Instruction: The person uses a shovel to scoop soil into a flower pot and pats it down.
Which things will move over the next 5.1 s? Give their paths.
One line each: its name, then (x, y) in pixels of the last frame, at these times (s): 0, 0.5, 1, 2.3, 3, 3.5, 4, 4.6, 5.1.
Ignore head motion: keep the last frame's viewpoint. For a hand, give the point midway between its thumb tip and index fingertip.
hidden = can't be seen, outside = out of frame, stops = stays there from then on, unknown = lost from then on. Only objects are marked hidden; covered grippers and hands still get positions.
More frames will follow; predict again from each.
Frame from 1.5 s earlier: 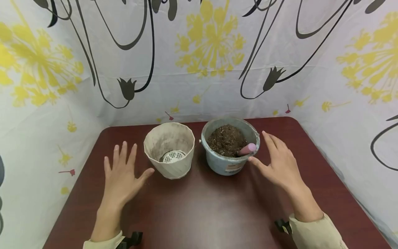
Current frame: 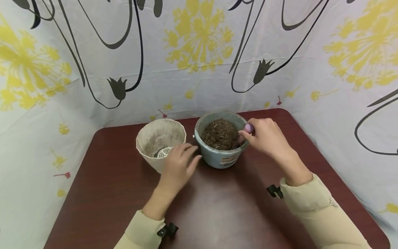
purple shovel with pink handle: (244, 134) (247, 129) (246, 126) (237, 137) (235, 136) (239, 136) (240, 133) (242, 131) (238, 128)
left hand: (202, 151) (212, 148) (213, 147) (213, 145) (210, 144) (210, 143) (206, 141) (173, 140) (154, 143)
right hand: (248, 133) (253, 127) (256, 127) (249, 141) (251, 141) (254, 139) (256, 136) (255, 134) (252, 130)

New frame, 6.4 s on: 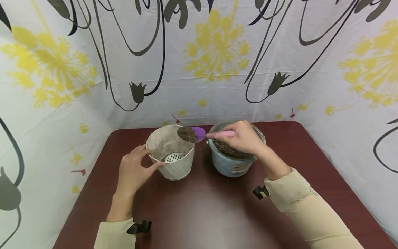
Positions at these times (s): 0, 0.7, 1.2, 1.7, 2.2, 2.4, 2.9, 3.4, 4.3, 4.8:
purple shovel with pink handle: (206, 136) (185, 136) (183, 137) (185, 133) (208, 126) (218, 125) (245, 126) (263, 135) (262, 134) (260, 140)
white flower pot: (170, 151) (160, 151) stops
left hand: (161, 159) (151, 159) (149, 159) (154, 152) (174, 146) (183, 145) (208, 144) (220, 145) stops
right hand: (217, 136) (198, 139) (197, 140) (199, 137) (217, 129) (228, 128) (260, 129) (279, 138) (274, 139) (271, 143)

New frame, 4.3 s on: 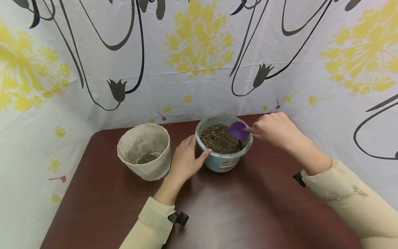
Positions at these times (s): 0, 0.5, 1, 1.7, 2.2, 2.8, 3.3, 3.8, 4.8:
purple shovel with pink handle: (248, 129) (246, 135) (233, 141) (236, 141) (238, 139) (237, 133) (224, 128) (200, 127) (163, 140)
left hand: (205, 141) (205, 141) (206, 142) (207, 142) (207, 142) (202, 139) (178, 138) (152, 145) (130, 156)
right hand: (260, 133) (257, 138) (242, 141) (247, 140) (251, 138) (250, 132) (236, 126) (212, 128) (177, 144)

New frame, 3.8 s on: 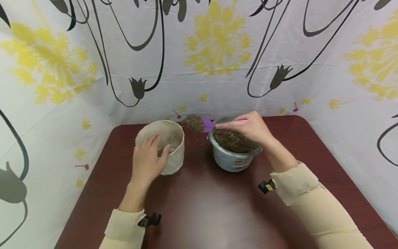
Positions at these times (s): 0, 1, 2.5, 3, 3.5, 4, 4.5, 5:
purple shovel with pink handle: (215, 126) (178, 137) (231, 125) (247, 135) (245, 143) (263, 126) (257, 138) (252, 140)
left hand: (168, 141) (148, 150) (190, 138) (215, 137) (221, 138) stops
right hand: (226, 127) (192, 141) (244, 130) (261, 138) (260, 145) (279, 133) (270, 139) (262, 140)

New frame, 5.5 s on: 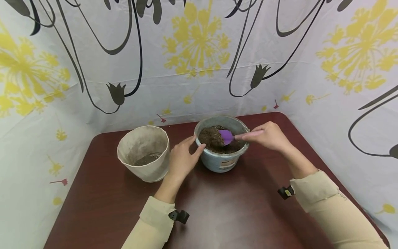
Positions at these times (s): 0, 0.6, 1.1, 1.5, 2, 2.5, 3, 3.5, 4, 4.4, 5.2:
purple shovel with pink handle: (234, 137) (237, 136) (237, 135) (235, 131) (225, 125) (210, 125) (188, 129) (171, 136) (167, 136) (166, 134) (166, 131)
left hand: (204, 139) (205, 140) (205, 141) (202, 141) (185, 135) (168, 138) (146, 145) (132, 153) (129, 155) (130, 155) (136, 153)
right hand: (244, 136) (250, 136) (249, 134) (247, 130) (236, 122) (221, 123) (198, 127) (182, 136) stops

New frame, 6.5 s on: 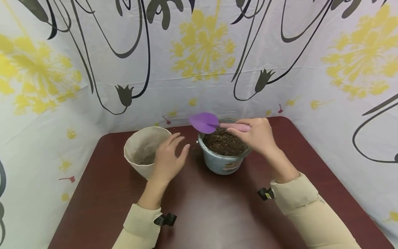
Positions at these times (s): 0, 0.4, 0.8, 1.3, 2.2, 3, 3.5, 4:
purple shovel with pink handle: (220, 125) (231, 136) (230, 140) (247, 136) (243, 135) (239, 142) stops
left hand: (190, 141) (207, 144) (211, 144) stops
right hand: (234, 128) (245, 136) (242, 141) (258, 139) (253, 138) (247, 141) stops

